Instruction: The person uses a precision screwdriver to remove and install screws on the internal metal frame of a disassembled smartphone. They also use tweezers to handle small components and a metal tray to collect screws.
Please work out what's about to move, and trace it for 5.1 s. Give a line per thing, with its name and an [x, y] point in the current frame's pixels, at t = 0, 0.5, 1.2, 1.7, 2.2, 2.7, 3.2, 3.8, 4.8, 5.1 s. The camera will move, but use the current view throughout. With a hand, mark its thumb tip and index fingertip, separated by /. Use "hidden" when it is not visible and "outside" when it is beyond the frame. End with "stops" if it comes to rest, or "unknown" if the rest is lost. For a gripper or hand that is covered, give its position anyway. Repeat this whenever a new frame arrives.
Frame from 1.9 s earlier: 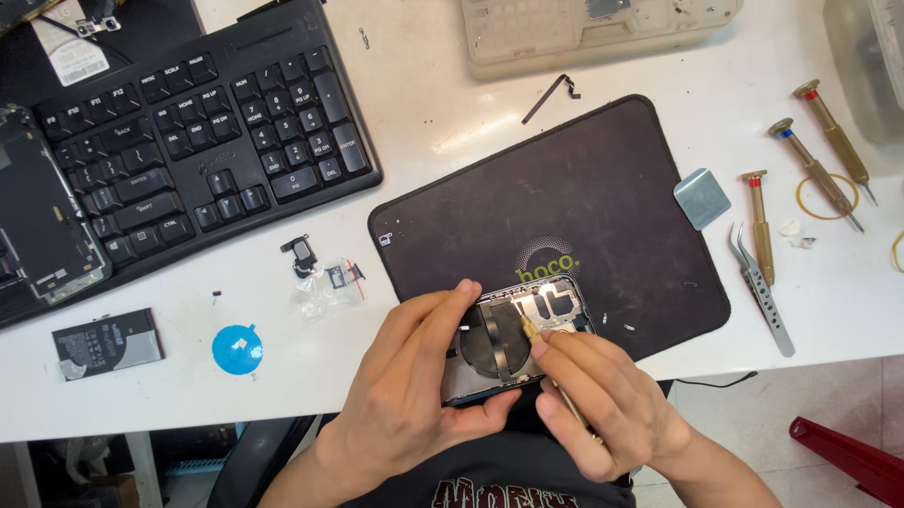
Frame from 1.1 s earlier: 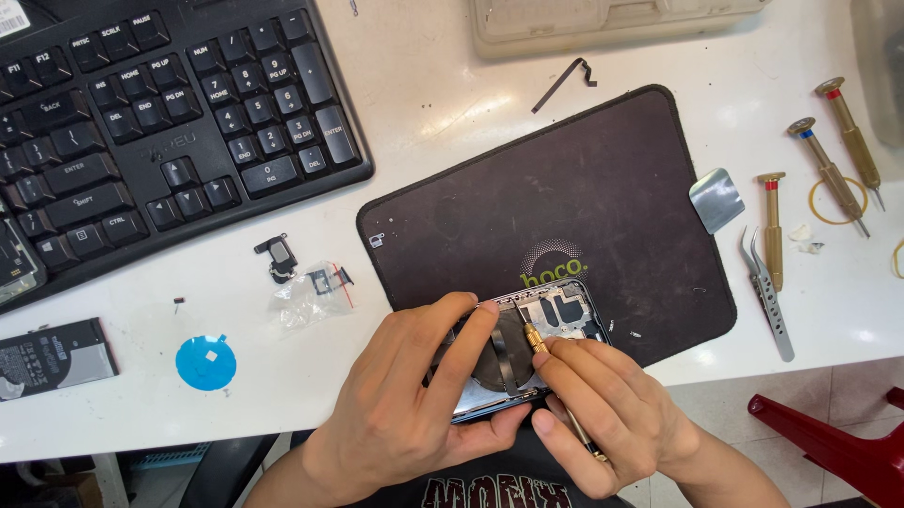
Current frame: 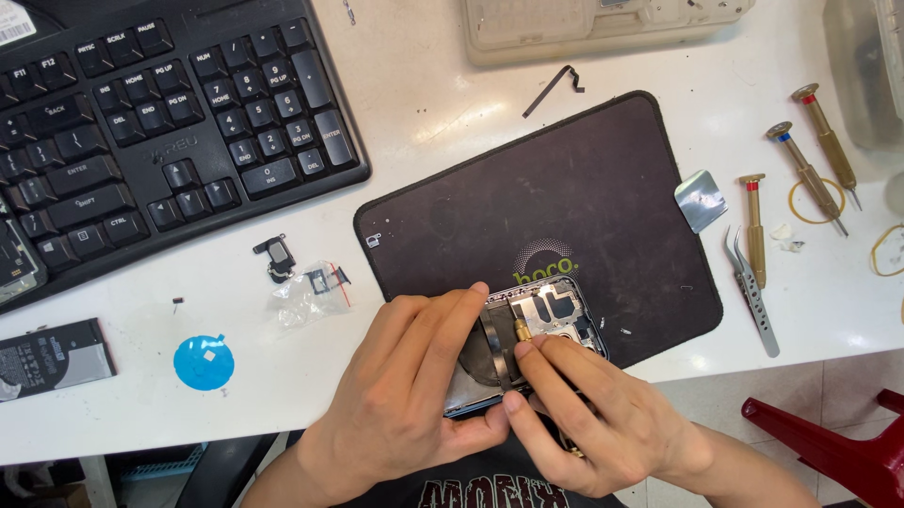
opened smartphone frame: [500, 350] [498, 350] [499, 352] [497, 351] [498, 364] [508, 379] [515, 384] [517, 396] [518, 405] [518, 407]
brass precision screwdriver: [547, 382] [544, 381] [543, 383] [539, 384] [759, 357] [623, 345] [630, 348] [638, 367] [626, 371] [629, 375]
left hand: [513, 399]/[478, 290] [505, 401]/[478, 293] [507, 407]/[479, 294] [514, 409]/[479, 297] [491, 409]/[501, 328] [509, 423]/[486, 343] [513, 429]/[473, 373] [509, 441]/[460, 400] [514, 455]/[466, 415] [513, 462]/[466, 408]
right hand: [520, 395]/[510, 387] [524, 401]/[514, 372] [533, 398]/[528, 363] [515, 390]/[520, 366] [698, 337]/[698, 300] [581, 366]/[555, 334] [595, 361]/[557, 336] [598, 379]/[558, 354] [604, 391]/[547, 358] [612, 396]/[550, 360]

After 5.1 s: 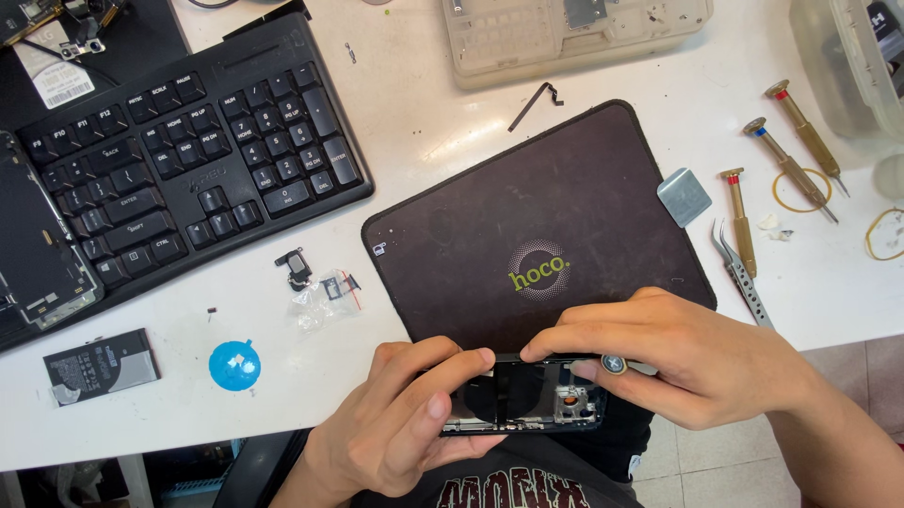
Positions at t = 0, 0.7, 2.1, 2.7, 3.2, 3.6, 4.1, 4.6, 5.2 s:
opened smartphone frame: [507, 394] [507, 383] [503, 378] [504, 378] [502, 378] [500, 378] [500, 379] [505, 377] [512, 351]
brass precision screwdriver: [612, 363] hidden hidden [579, 372] [580, 373] hidden hidden hidden hidden
left hand: [507, 450]/[449, 384] [509, 434]/[460, 388] [510, 429]/[432, 386] [510, 431]/[428, 388] [513, 431]/[428, 392] [514, 430]/[431, 400] [513, 428]/[431, 402] [515, 434]/[447, 384] [519, 400]/[481, 304]
right hand: [598, 385]/[538, 351] [535, 353]/[543, 336] [535, 353]/[530, 327] [529, 349]/[529, 327] [529, 348]/[529, 329] [525, 348]/[530, 331] [525, 351]/[530, 331] [525, 344]/[533, 329] [528, 311]/[538, 292]

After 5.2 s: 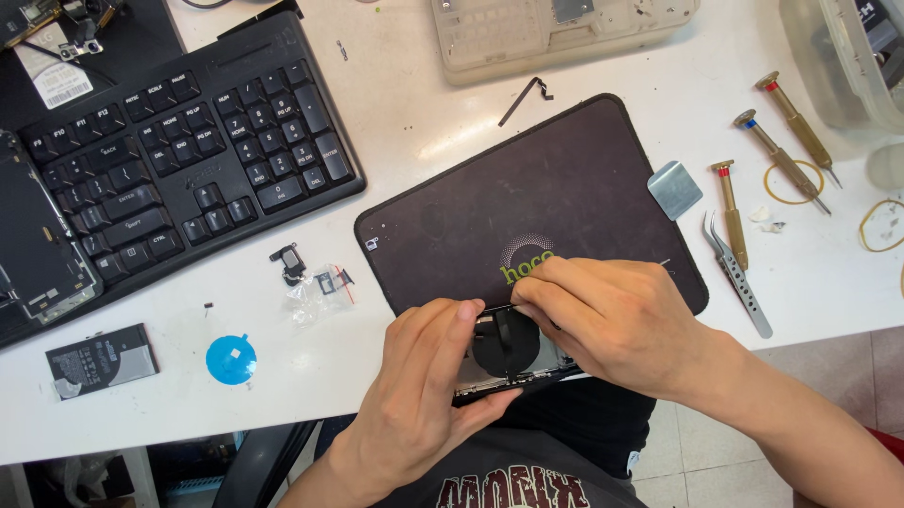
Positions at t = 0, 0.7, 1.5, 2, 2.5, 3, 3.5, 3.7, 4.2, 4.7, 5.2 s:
opened smartphone frame: [504, 349] [497, 334] [491, 336] [482, 336] [494, 340] [502, 341] stops
brass precision screwdriver: hidden hidden [540, 298] [622, 343] [620, 416] [522, 385] [522, 380] [522, 380] [521, 381] [516, 374] [513, 369]
left hand: [514, 397]/[471, 302] [511, 398]/[470, 285] [490, 300]/[490, 284] [500, 297]/[524, 271] [497, 288]/[524, 263] [503, 311]/[507, 277] [511, 302]/[510, 275] [512, 304]/[513, 274] [507, 305]/[506, 278] stops
right hand: [521, 308]/[529, 290] [513, 301]/[520, 283] [545, 301]/[522, 276] [578, 320]/[576, 278] [594, 385]/[635, 403] [513, 381]/[531, 401] [509, 382]/[527, 392] [507, 384]/[527, 392] [505, 383]/[522, 391] [506, 389]/[515, 388] [503, 381]/[506, 385]

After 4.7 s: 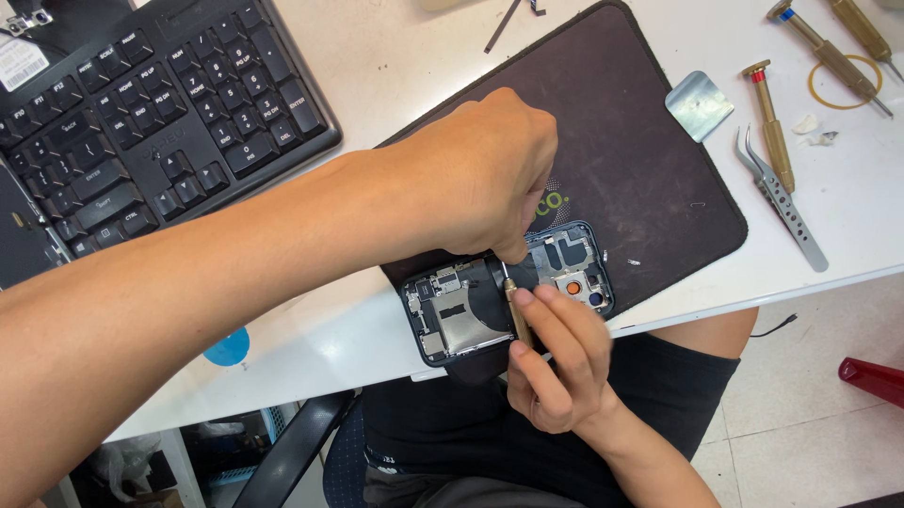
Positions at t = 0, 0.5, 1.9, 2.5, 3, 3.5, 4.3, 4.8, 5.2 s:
right hand: [513, 348]/[521, 345] [511, 341]/[512, 344] [510, 335]/[516, 320] [515, 331]/[516, 320] [509, 331]/[516, 319] [510, 332]/[517, 313] [510, 325]/[522, 315] [510, 329]/[526, 321] [515, 330]/[530, 321]

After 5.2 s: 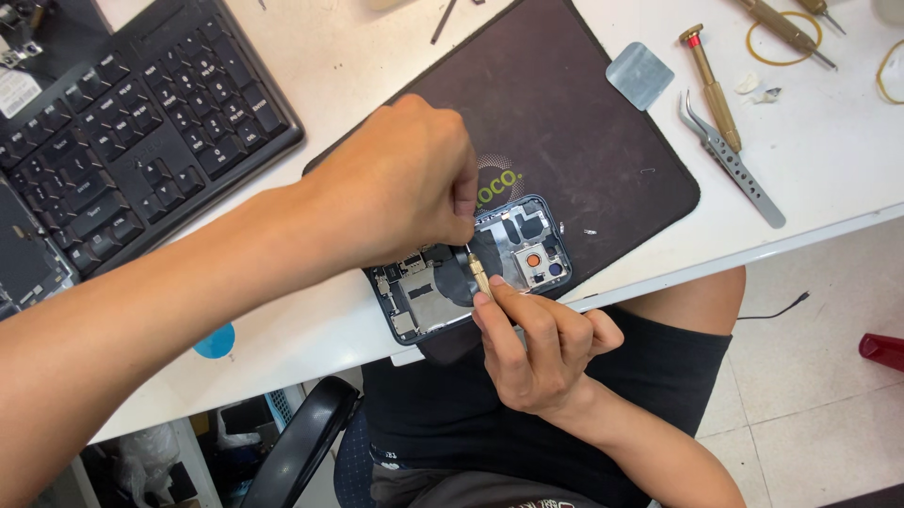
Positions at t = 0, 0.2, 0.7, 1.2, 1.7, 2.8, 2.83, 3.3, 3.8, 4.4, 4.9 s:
opened smartphone frame: [470, 270] [473, 273] [484, 272] [471, 263] [455, 256] [460, 254] [460, 255] [464, 257] stops
brass precision screwdriver: [489, 298] [493, 300] [764, 251] [760, 207] [661, 215] [598, 243] [598, 244] [561, 301] [536, 303] [495, 287] [492, 288]
left hand: [454, 221]/[455, 216] [457, 225]/[456, 219] [499, 341]/[467, 211] [476, 324]/[455, 209] [470, 314]/[447, 199] [437, 212]/[446, 206] [438, 214]/[446, 205] [461, 226]/[465, 197] [455, 222]/[455, 200] [462, 220]/[457, 198] [464, 221]/[456, 201]
right hand: [478, 309]/[490, 298] [478, 305]/[489, 298] [780, 263]/[802, 245] [794, 204]/[812, 190] [664, 216]/[713, 184] [598, 254]/[636, 231] [598, 256]/[635, 233] [552, 298]/[586, 300] [535, 307]/[558, 305] [489, 302]/[484, 308] [488, 302]/[478, 310]

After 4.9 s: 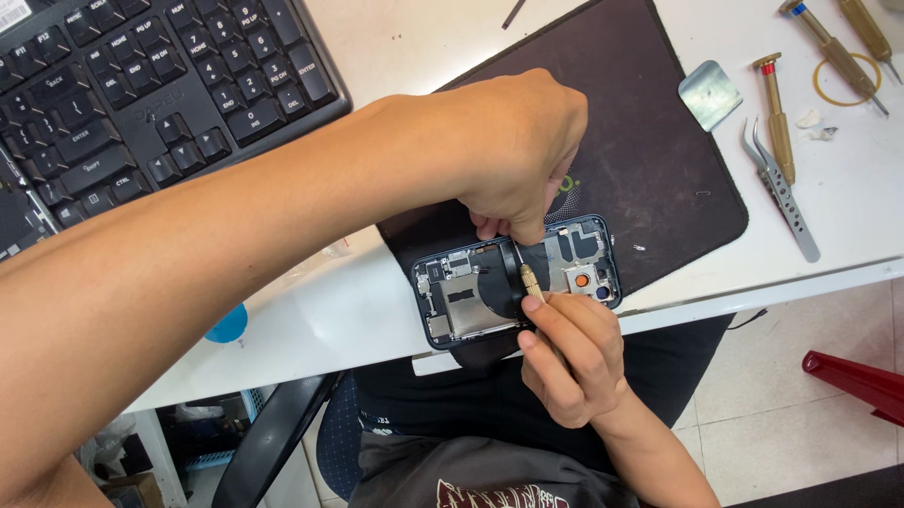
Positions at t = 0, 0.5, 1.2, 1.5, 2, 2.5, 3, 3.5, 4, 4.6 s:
brass precision screwdriver: [541, 309] [541, 310] [545, 308] [545, 306] [537, 316] [536, 307] [538, 309] [534, 311] [535, 307] [842, 463]
left hand: [520, 239]/[514, 217] [525, 237]/[516, 221] [522, 236]/[517, 225] [523, 236]/[515, 226] [520, 238]/[513, 225] [521, 241]/[514, 228] [523, 242]/[516, 229] [523, 242]/[517, 232] [521, 238]/[517, 230] [534, 262]/[521, 217]
right hand: [531, 320]/[529, 332] [524, 320]/[526, 323] [539, 314]/[532, 322] [528, 309]/[533, 309] [532, 316]/[519, 310] [537, 313]/[524, 302] [529, 312]/[541, 294] [538, 331]/[546, 315] [535, 331]/[556, 309] outside

